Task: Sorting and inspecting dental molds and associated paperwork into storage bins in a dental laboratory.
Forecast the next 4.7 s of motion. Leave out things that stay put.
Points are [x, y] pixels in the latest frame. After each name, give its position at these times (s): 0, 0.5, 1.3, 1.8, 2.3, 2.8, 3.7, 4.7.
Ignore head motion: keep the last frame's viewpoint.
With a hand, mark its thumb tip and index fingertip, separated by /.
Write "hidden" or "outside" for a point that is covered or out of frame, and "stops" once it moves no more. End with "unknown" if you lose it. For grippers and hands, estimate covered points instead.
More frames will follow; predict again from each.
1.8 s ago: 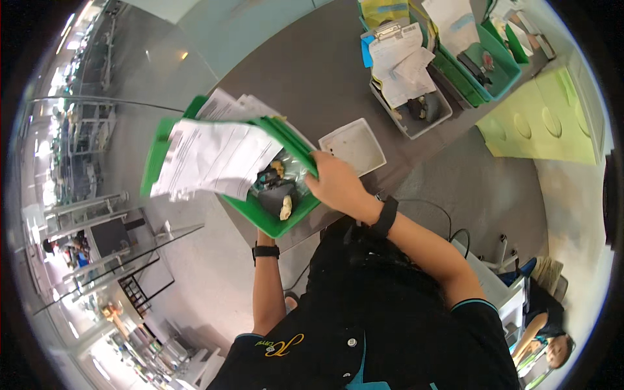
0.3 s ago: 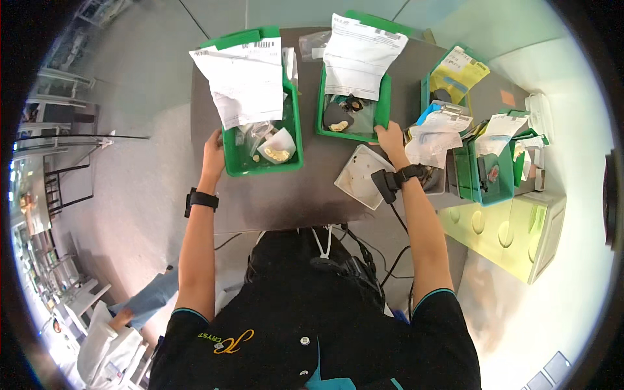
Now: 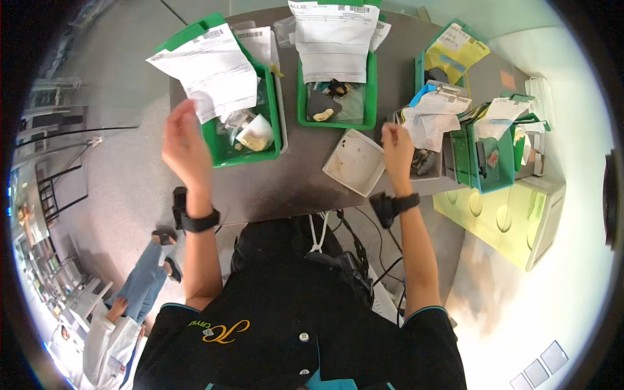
cream dental model on black articulator: [326, 102] [335, 91] [329, 117] [300, 161] [306, 176] [315, 195] [283, 201] [303, 191]
tiny tooth crown: hidden hidden hidden hidden [373, 161] [325, 214] hidden [375, 185]
left hand: [196, 114]/[199, 103] [332, 90]/[323, 87] [332, 94]/[329, 93] [278, 146]/[309, 138] [270, 151]/[316, 162] [286, 169]/[329, 174] [262, 182]/[294, 187] [275, 172]/[313, 179]
right hand: [383, 130]/[384, 129] [352, 154]/[350, 147] [368, 168]/[371, 167] [342, 141]/[344, 135] [376, 167]/[376, 154] [326, 225]/[327, 206] [354, 164]/[356, 159] [375, 187]/[369, 172]

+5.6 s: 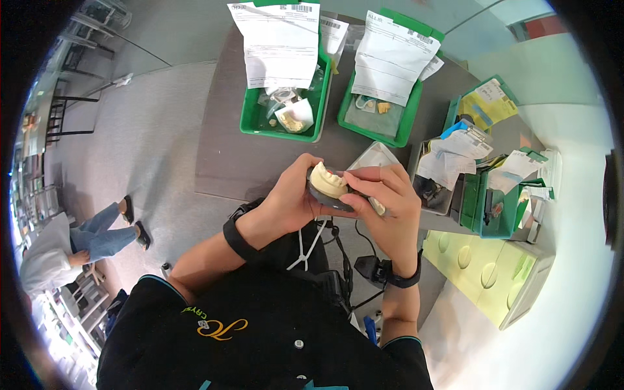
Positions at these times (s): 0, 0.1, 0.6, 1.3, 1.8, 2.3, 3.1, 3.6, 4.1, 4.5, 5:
green bin with articulated dental model and form: [381, 104] [381, 104] [381, 104] [381, 104] [379, 102] [443, 136] [238, 127] [243, 117] stops
green bin with bagged mold, white pad and form: [285, 96] [285, 96] [285, 96] [285, 96] [285, 96] [314, 69] [321, 63] stops
cream dental model on black articulator: [336, 187] [333, 184] [393, 128] [383, 91] [246, 121] stops
white printed order form: hidden hidden hidden hidden hidden [396, 69] [396, 69] [396, 69] [410, 70] [419, 69] [395, 78]
small cream dental mold segment: hidden hidden hidden hidden hidden hidden hidden hidden hidden [371, 85] [369, 108]
left hand: [318, 159]/[350, 172] [315, 159]/[345, 170] [385, 122]/[391, 113] [360, 100]/[365, 90] [240, 112]/[233, 102] [281, 82]/[282, 81] [217, 117]/[210, 120] [241, 132]/[238, 115] [370, 149]/[371, 140] [372, 101]/[375, 95] [378, 94]/[375, 83]
right hand: [342, 202]/[349, 176] [335, 205]/[347, 175] [389, 165]/[399, 139] [378, 202]/[386, 187] [400, 132]/[404, 138] [459, 170]/[459, 168] [400, 143]/[401, 143] [384, 138]/[389, 131] [435, 97]/[435, 99] [463, 99]/[457, 92] [444, 141]/[436, 134]

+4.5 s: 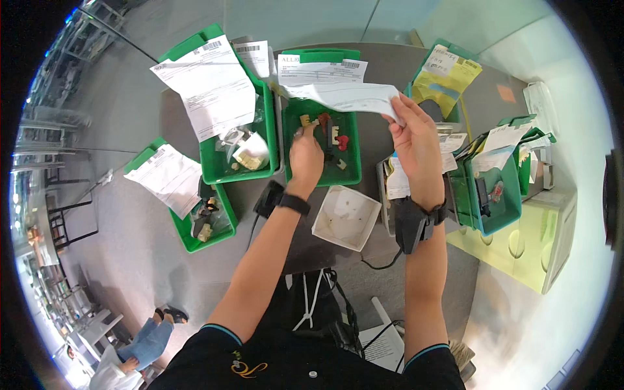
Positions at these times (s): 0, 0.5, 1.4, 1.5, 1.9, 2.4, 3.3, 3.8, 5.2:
green bin with small mold pieces and form: [325, 139] [325, 139] [325, 139] [325, 139] [325, 139] [325, 139] [329, 151] [332, 157] [202, 211]
white printed order form: [336, 86] [319, 108] stops
small cream dental mold segment: [305, 121] [306, 153] [309, 240] [307, 244] [308, 257] [304, 266] hidden hidden hidden
small pinned tooth die: hidden hidden hidden [350, 221] [331, 257] [321, 260] hidden hidden hidden
left hand: [313, 138]/[313, 129] [319, 124]/[312, 114] [295, 238]/[309, 232] [295, 243]/[308, 235] [303, 264]/[303, 247] [305, 270]/[304, 254] [302, 167]/[297, 178] [282, 188]/[278, 203] [185, 240]/[185, 245]
right hand: [400, 100]/[391, 93] [399, 160]/[389, 153] [346, 219]/[349, 216] [347, 221]/[347, 215] [328, 262]/[328, 247] [322, 264]/[320, 251] [341, 169]/[351, 163] [403, 228]/[437, 200] [272, 139]/[287, 137]

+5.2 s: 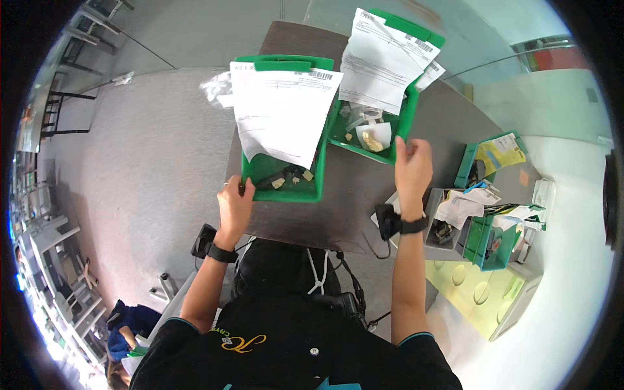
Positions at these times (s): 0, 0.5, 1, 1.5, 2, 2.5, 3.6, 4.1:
green bin with small mold pieces and form: [284, 161] [272, 140] [303, 222] stops
green bin with bagged mold, white pad and form: [373, 119] [420, 127] [428, 160] stops
gray bin with clipboard and tissue: hidden [356, 119] [356, 119] [346, 114] [347, 153] [344, 170] [261, 100] [262, 99]
left hand: [249, 182]/[244, 187] [243, 146]/[237, 144] [287, 122]/[276, 101] [322, 105]/[320, 89] [321, 156]/[317, 143] [309, 179]/[304, 164] [226, 113]/[219, 109] [231, 116]/[231, 116]
right hand: [404, 140]/[411, 144] [437, 158]/[439, 166] [440, 180]/[439, 186] [430, 225]/[429, 220] [382, 222]/[389, 220] [389, 224]/[397, 223] [375, 263]/[381, 266] [405, 239]/[407, 236]

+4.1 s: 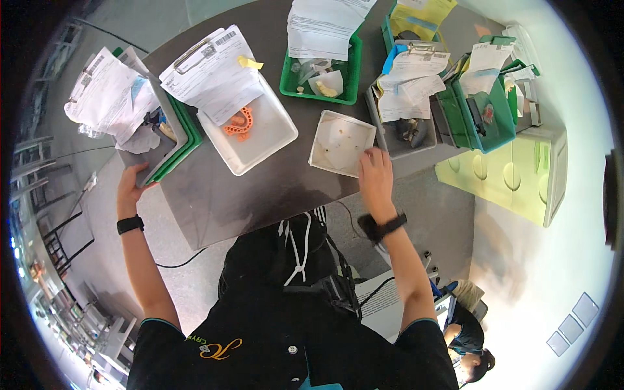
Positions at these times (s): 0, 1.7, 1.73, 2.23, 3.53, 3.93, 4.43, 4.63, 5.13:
gray bin with clipboard and tissue: [149, 135] [193, 209] stops
small cream tooth die: hidden [355, 167] [361, 172] [399, 215] [513, 125] [510, 121] [510, 109] [511, 113] [512, 118]
left hand: [143, 163]/[147, 162] [186, 233]/[180, 228] [185, 235]/[177, 230] [209, 255]/[189, 240] [358, 138]/[345, 130] [376, 143]/[359, 126] [469, 125]/[452, 112] [469, 129]/[453, 118] [475, 133]/[454, 117]
right hand: [363, 163]/[362, 158] [355, 171]/[357, 163] [361, 177]/[360, 167] [396, 225]/[393, 206] [516, 122]/[510, 120] [513, 122]/[507, 117] [514, 107]/[506, 107] [515, 112]/[507, 112] [515, 118]/[508, 115]

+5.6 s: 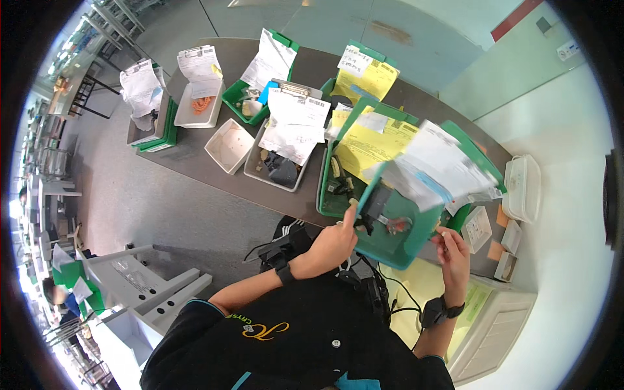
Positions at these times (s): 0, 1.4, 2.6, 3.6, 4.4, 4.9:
teal bin with dental model and form: [398, 216] [397, 211] [424, 204] stops
green bin with full-arch molds and form: [458, 216] [458, 216] [456, 232] [443, 311] [349, 245] [137, 236]
left hand: [354, 233]/[351, 206] [350, 229]/[347, 206] [438, 231]/[434, 217] [420, 298]/[422, 290] [305, 256]/[300, 244] [136, 259]/[134, 259]
right hand: [448, 234]/[438, 230] [434, 235]/[424, 235] [461, 262]/[454, 255] [445, 319]/[444, 322] [425, 278]/[417, 274] [223, 226]/[221, 230]

